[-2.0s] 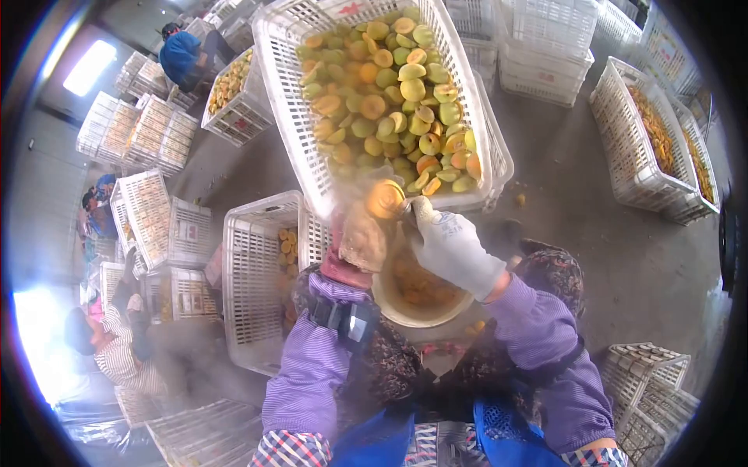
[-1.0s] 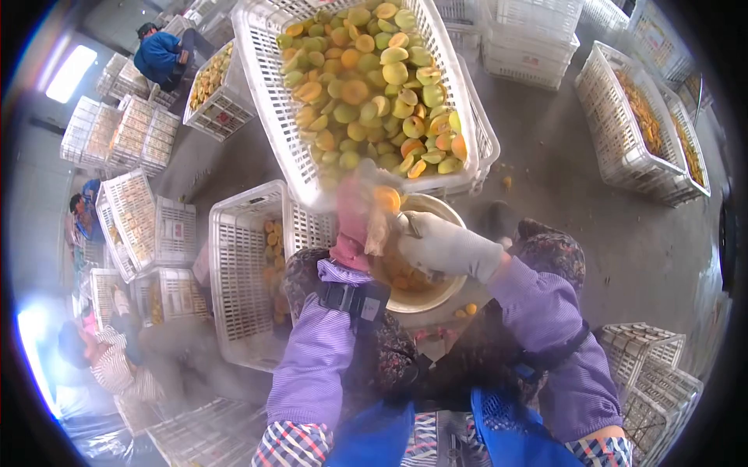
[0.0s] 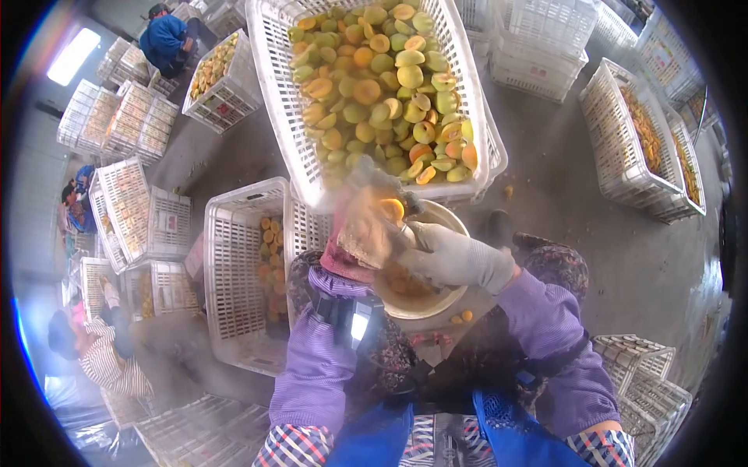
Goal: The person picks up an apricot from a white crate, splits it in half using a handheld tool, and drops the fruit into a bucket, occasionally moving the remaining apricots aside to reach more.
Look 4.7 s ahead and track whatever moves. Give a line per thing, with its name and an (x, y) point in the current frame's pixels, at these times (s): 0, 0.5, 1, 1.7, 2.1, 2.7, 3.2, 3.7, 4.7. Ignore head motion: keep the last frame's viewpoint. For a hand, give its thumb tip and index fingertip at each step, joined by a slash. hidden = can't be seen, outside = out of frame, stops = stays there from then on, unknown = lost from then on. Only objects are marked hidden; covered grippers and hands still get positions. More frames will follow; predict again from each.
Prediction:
metal loop pitting tool: (408, 232) (434, 260) (427, 234) (415, 194) (413, 198) (424, 214) (422, 228) (422, 274) (424, 197)
yellow-green apricot half: hidden hidden hidden (395, 194) (391, 197) (405, 202) (407, 209) (294, 235) hidden
left hand: (375, 189)/(388, 188) (255, 203)/(244, 192) (364, 172)/(368, 154) (385, 207)/(392, 190) (394, 202)/(397, 186) (382, 169)/(408, 183) (392, 177)/(408, 199) (287, 219)/(281, 200) (397, 188)/(402, 157)
right hand: (403, 258)/(402, 257) (440, 276)/(445, 261) (448, 232)/(450, 220) (428, 234)/(425, 208) (425, 228)/(423, 207) (427, 236)/(426, 235) (417, 256)/(420, 261) (433, 286)/(430, 279) (429, 219)/(439, 207)

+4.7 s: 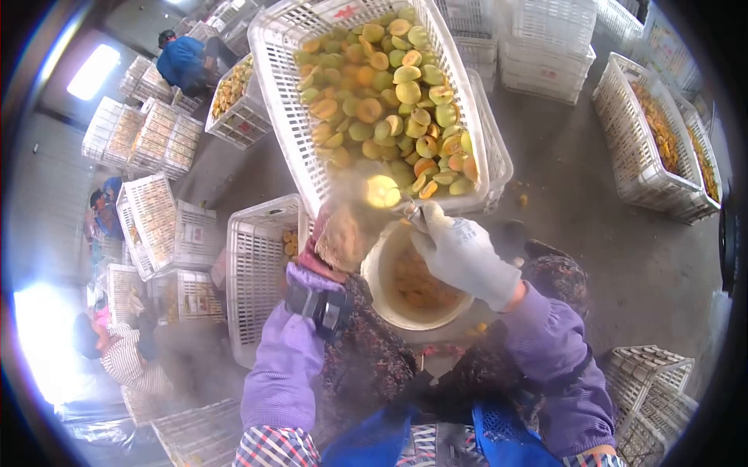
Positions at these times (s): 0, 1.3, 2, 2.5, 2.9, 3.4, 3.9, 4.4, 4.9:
metal loop pitting tool: (413, 214) (416, 225) (406, 252) (418, 286) (415, 262) (426, 251) (422, 254) (432, 239) (418, 219)
yellow-green apricot half: (381, 191) (394, 213) (399, 230) hidden hidden hidden hidden hidden hidden
left hand: (388, 205)/(391, 175) (377, 238)/(384, 221) (382, 197)/(404, 215) (293, 244)/(285, 235) (355, 191)/(346, 192) (351, 190)/(350, 177) (291, 227)/(288, 202) (357, 188)/(356, 169) (388, 221)/(383, 189)
right hand: (417, 235)/(428, 223) (425, 250)/(420, 229) (400, 276)/(404, 281) (429, 296)/(436, 287) (428, 271)/(428, 265) (437, 265)/(442, 255) (439, 277)/(440, 253) (448, 257)/(449, 240) (429, 245)/(430, 221)

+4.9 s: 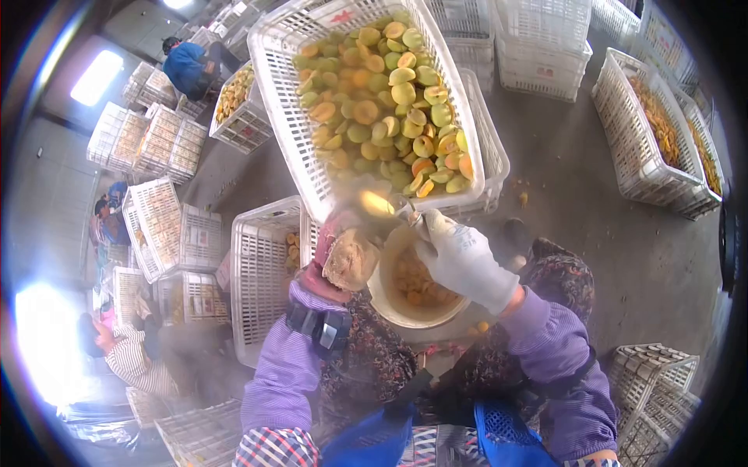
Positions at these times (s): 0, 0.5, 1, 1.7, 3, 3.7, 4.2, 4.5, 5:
metal loop pitting tool: (411, 216) (407, 217) (412, 225) (411, 259) (413, 211) (414, 214) (398, 245) (400, 254) (416, 250)
yellow apricot half: (375, 204) (383, 221) (387, 226) (293, 242) hidden hidden hidden hidden hidden
yellow-green apricot half: hidden hidden hidden hidden (382, 193) (392, 216) (387, 228) (337, 221) hidden
left hand: (381, 218)/(377, 187) (397, 236)/(399, 217) (386, 220)/(397, 219) (268, 232)/(284, 225) (383, 221)/(387, 202) (375, 210)/(389, 206) (380, 190)/(386, 215) (316, 198)/(328, 196) (337, 199)/(338, 182)
right hand: (423, 241)/(423, 218) (415, 249)/(420, 229) (410, 262)/(416, 245) (420, 277)/(425, 269) (420, 235)/(430, 225) (422, 249)/(422, 223) (400, 273)/(408, 284) (403, 276)/(411, 267) (434, 264)/(437, 257)

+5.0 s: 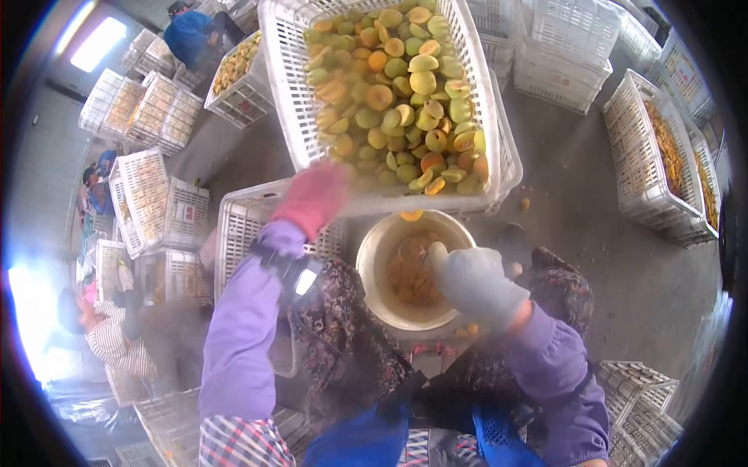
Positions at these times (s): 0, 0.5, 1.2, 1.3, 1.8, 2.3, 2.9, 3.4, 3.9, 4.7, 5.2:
metal loop pitting tool: (425, 253) (432, 252) (442, 248) (444, 250) (451, 244) (451, 237) (432, 211) (428, 210) (420, 210) (436, 267) (439, 264)
yellow apricot half: hidden hidden hidden hidden (357, 170) (372, 181) (406, 206) (404, 203) (393, 206) (255, 243) hidden
left hand: (340, 187)/(343, 169) (332, 171)/(335, 162) (353, 170)/(343, 157) (367, 162)/(356, 153) (354, 156)/(350, 155) (384, 183)/(379, 169) (390, 188)/(404, 186) (379, 195)/(394, 199) (382, 186)/(399, 194) (233, 208)/(251, 214) (284, 204)/(276, 177)
right hand: (443, 270)/(447, 263) (454, 275)/(458, 259) (466, 273)/(466, 257) (466, 273)/(468, 257) (472, 274)/(474, 252) (470, 255)/(474, 243) (439, 241)/(446, 213) (443, 246)/(446, 206) (429, 253)/(424, 225) (447, 282)/(451, 272) (451, 287)/(459, 270)

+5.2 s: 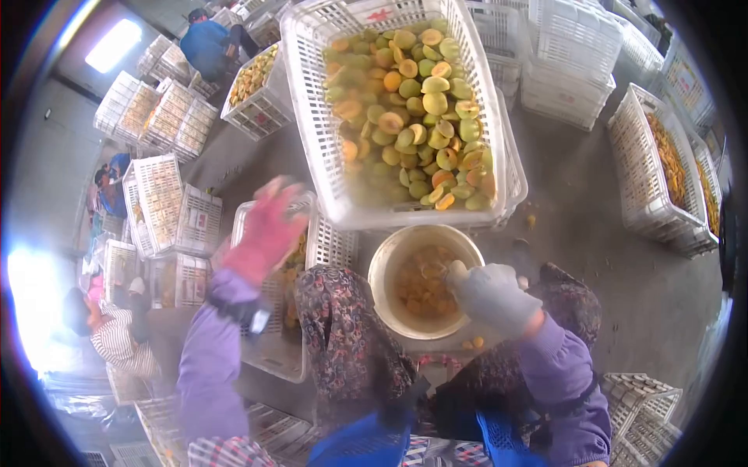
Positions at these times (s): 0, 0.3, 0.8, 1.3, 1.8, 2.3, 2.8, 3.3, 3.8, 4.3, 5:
metal loop pitting tool: (448, 274) (443, 268) (452, 249) (418, 235) (416, 229) (411, 243) (422, 228) (423, 239) (418, 256) (416, 284) (432, 275)
orange apricot half: (348, 151) (356, 160) (370, 178) (382, 223) (394, 230) (396, 235) (398, 227) (404, 237) (407, 240) (363, 230) hidden
left hand: (304, 214)/(297, 188) (346, 156)/(358, 138) (367, 170)/(370, 164) (378, 252)/(383, 239) (400, 236)/(405, 222) (373, 219)/(389, 216) (372, 214)/(397, 208) (382, 229)/(394, 228) (382, 212)/(407, 221) (341, 210)/(360, 208) (382, 176)/(364, 176)
right hand: (459, 296)/(467, 280) (457, 283)/(464, 274) (455, 259)/(464, 244) (426, 272)/(432, 250) (425, 263)/(428, 239) (417, 281)/(413, 240) (428, 268)/(427, 236) (420, 282)/(426, 247) (417, 282)/(422, 272) (427, 302)/(428, 295) (447, 288)/(452, 283)

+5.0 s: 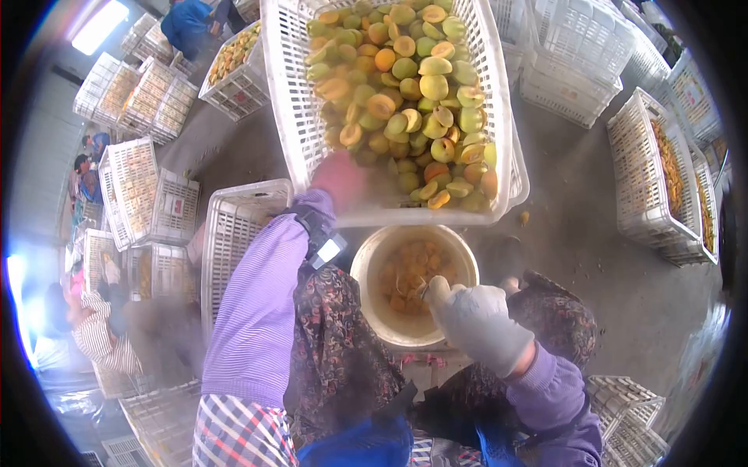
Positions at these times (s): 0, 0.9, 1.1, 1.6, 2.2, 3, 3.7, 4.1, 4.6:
metal loop pitting tool: (424, 288) (419, 243) (419, 238) (415, 245) (424, 251) (421, 286) (445, 259) (461, 258) (431, 234)
yellow apricot half: hidden (389, 233) (396, 228) (394, 231) (401, 245) (283, 241) hidden hidden hidden
left hand: (369, 167)/(348, 165) (395, 237)/(401, 213) (369, 217)/(401, 213) (388, 210)/(409, 212) (397, 218)/(408, 230) (256, 211)/(268, 196) (392, 193)/(382, 174) (375, 190)/(373, 174) (398, 249)/(402, 223)
right hand: (441, 303)/(447, 298) (425, 277)/(432, 240) (415, 278)/(424, 243) (414, 277)/(418, 255) (415, 294)/(423, 279) (429, 306)/(434, 287) (459, 289)/(465, 265) (473, 283)/(479, 261) (437, 263)/(445, 240)

